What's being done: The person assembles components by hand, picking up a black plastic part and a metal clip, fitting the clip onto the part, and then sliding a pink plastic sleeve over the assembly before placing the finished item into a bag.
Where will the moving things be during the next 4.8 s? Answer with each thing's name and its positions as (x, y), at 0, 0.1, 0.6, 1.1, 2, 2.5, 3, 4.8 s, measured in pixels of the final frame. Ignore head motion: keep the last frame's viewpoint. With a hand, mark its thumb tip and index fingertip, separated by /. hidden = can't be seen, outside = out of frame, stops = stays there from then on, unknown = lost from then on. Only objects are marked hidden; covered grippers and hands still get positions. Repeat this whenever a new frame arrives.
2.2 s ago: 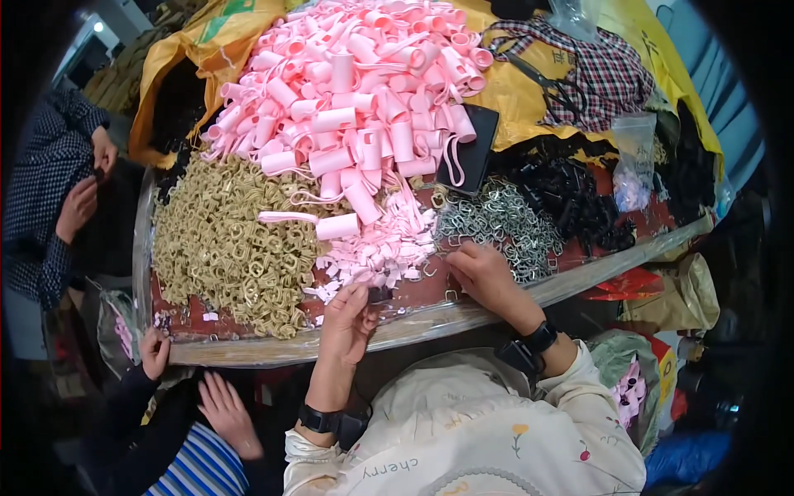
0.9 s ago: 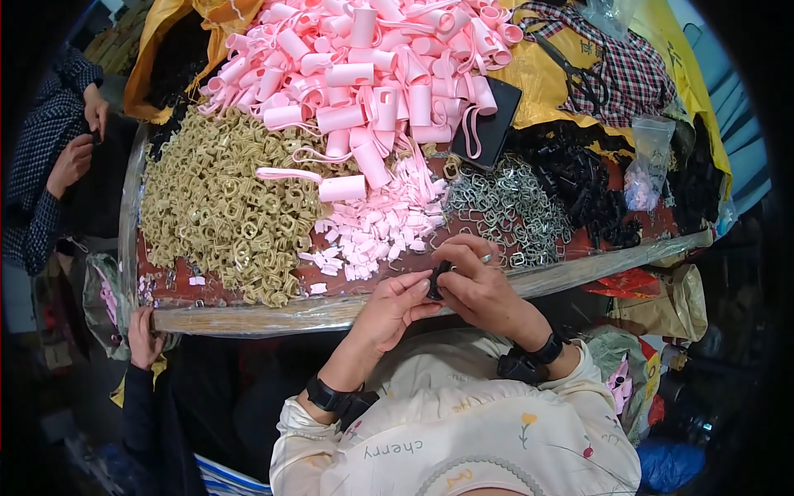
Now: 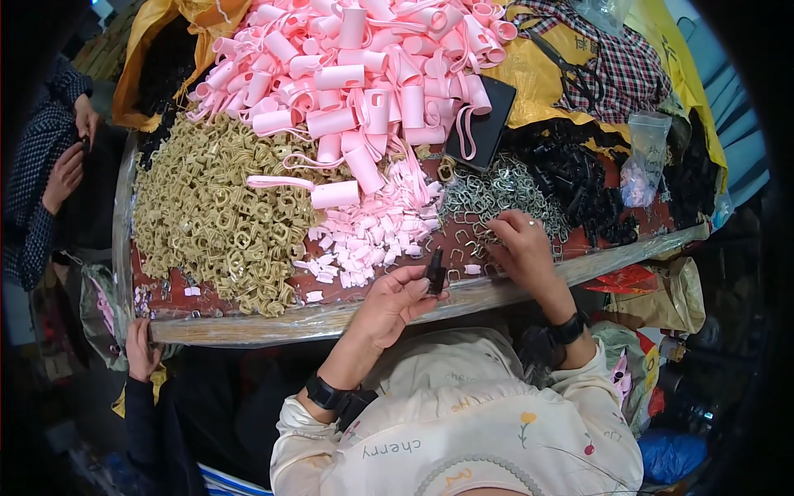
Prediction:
black plastic part: (435, 272) (440, 272) (440, 266) (435, 266) (433, 268) (431, 271) (432, 277) (358, 259)
small metal clip: hidden hidden (482, 240) (450, 258) (449, 274) (435, 283) (431, 285) hidden
left hand: (425, 283)/(434, 271) (429, 281)/(438, 270) (427, 274)/(438, 263) (422, 277)/(433, 262) (418, 279)/(432, 264) (417, 283)/(429, 267) (418, 288)/(431, 275) (355, 277)/(364, 262)
right hand: (495, 242)/(497, 235) (501, 240)/(501, 231) (484, 243)/(486, 251) (453, 258)/(452, 270) (457, 266)/(454, 267) (442, 279)/(447, 276) (440, 285)/(446, 285) (379, 275)/(375, 266)

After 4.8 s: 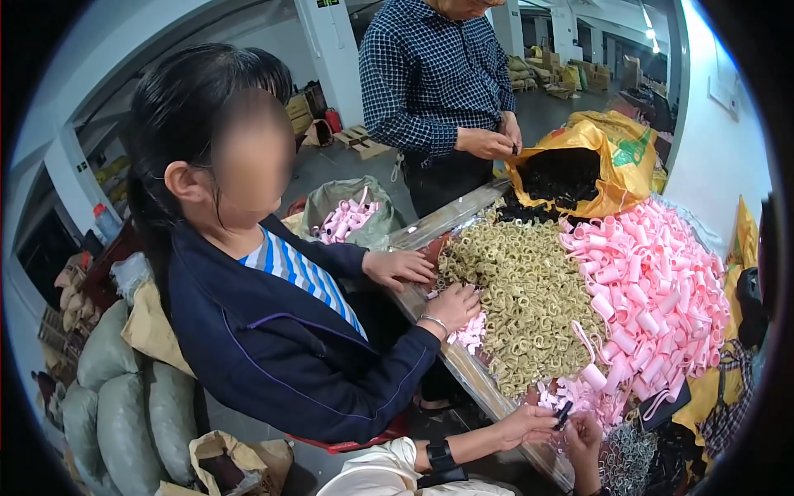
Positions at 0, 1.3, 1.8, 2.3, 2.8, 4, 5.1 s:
black plastic part: (562, 415) (546, 402) (556, 403) (557, 419) (571, 430) (577, 439) (569, 410)
tan plastic ring piece: hidden hidden hidden hidden (582, 443) (583, 448) (565, 414)
left hand: (552, 422)/(560, 420) (537, 408)/(547, 401) (549, 410)/(556, 407) (550, 425)/(559, 420) (563, 432)/(570, 431) (568, 442)/(576, 440) (564, 410)/(568, 412)
right hand: (565, 432)/(570, 426) (571, 395)/(574, 390) (574, 442)/(576, 434) (565, 447)/(571, 444) (591, 440)/(582, 444) (589, 451)/(594, 445) (594, 461)/(601, 455)

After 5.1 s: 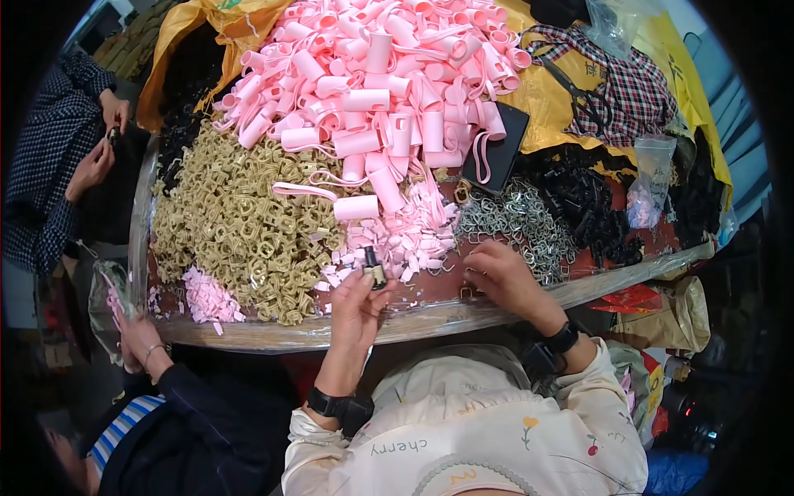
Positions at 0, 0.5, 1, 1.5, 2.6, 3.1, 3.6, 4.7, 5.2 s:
black plastic part: (373, 267) (377, 265) (416, 271) (384, 264) (409, 295) (418, 290) hidden hidden hidden
black plastic part: hidden hidden hidden hidden hidden hidden hidden (556, 205) (406, 269)
pink plastic sleeve with strap: (356, 208) (356, 208) (356, 208) (356, 208) (433, 297) (432, 296) (570, 332) hidden hidden
tan plastic ring piece: (375, 274) (381, 278) (416, 286) (379, 275) (411, 299) hidden hidden hidden hidden
left hand: (367, 275)/(377, 268) (380, 283)/(376, 267) (408, 291)/(415, 277) (380, 280)/(390, 271) (412, 300)/(415, 284) (421, 296)/(423, 280) (511, 321)/(516, 286) (554, 215)/(553, 197) (403, 282)/(405, 262)
right hand: (470, 273)/(470, 262) (432, 267)/(432, 259) (423, 290)/(425, 277) (404, 267)/(402, 247) (433, 287)/(429, 285) (428, 280)/(424, 270) (552, 345)/(565, 311) (557, 282)/(563, 266) (478, 256)/(480, 251)

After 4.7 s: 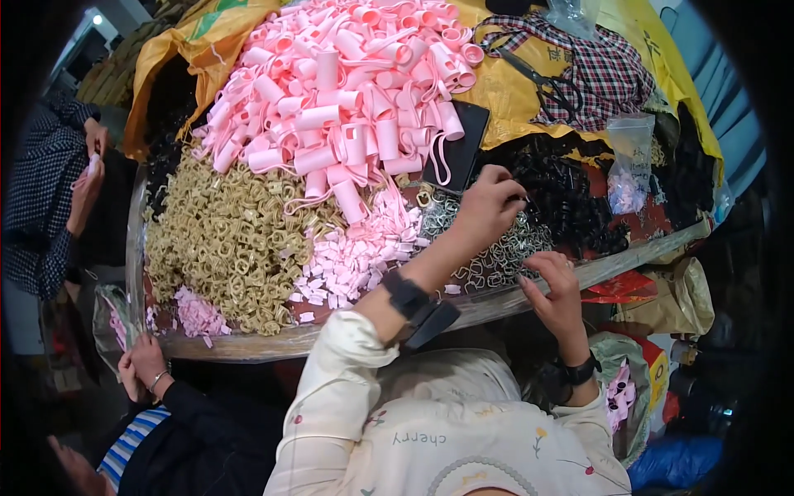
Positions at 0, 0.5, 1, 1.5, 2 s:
black plastic part: (522, 198) (373, 275) (384, 281) (400, 288) (397, 283)
left hand: (521, 209)/(519, 191) (371, 288)/(373, 268) (385, 295)/(384, 275) (423, 286)/(420, 282) (417, 282)/(420, 283)
right hand: (529, 278)/(534, 261) (445, 258)/(446, 253) (435, 260)/(439, 257) (427, 276)/(422, 273) (428, 292)/(429, 284)

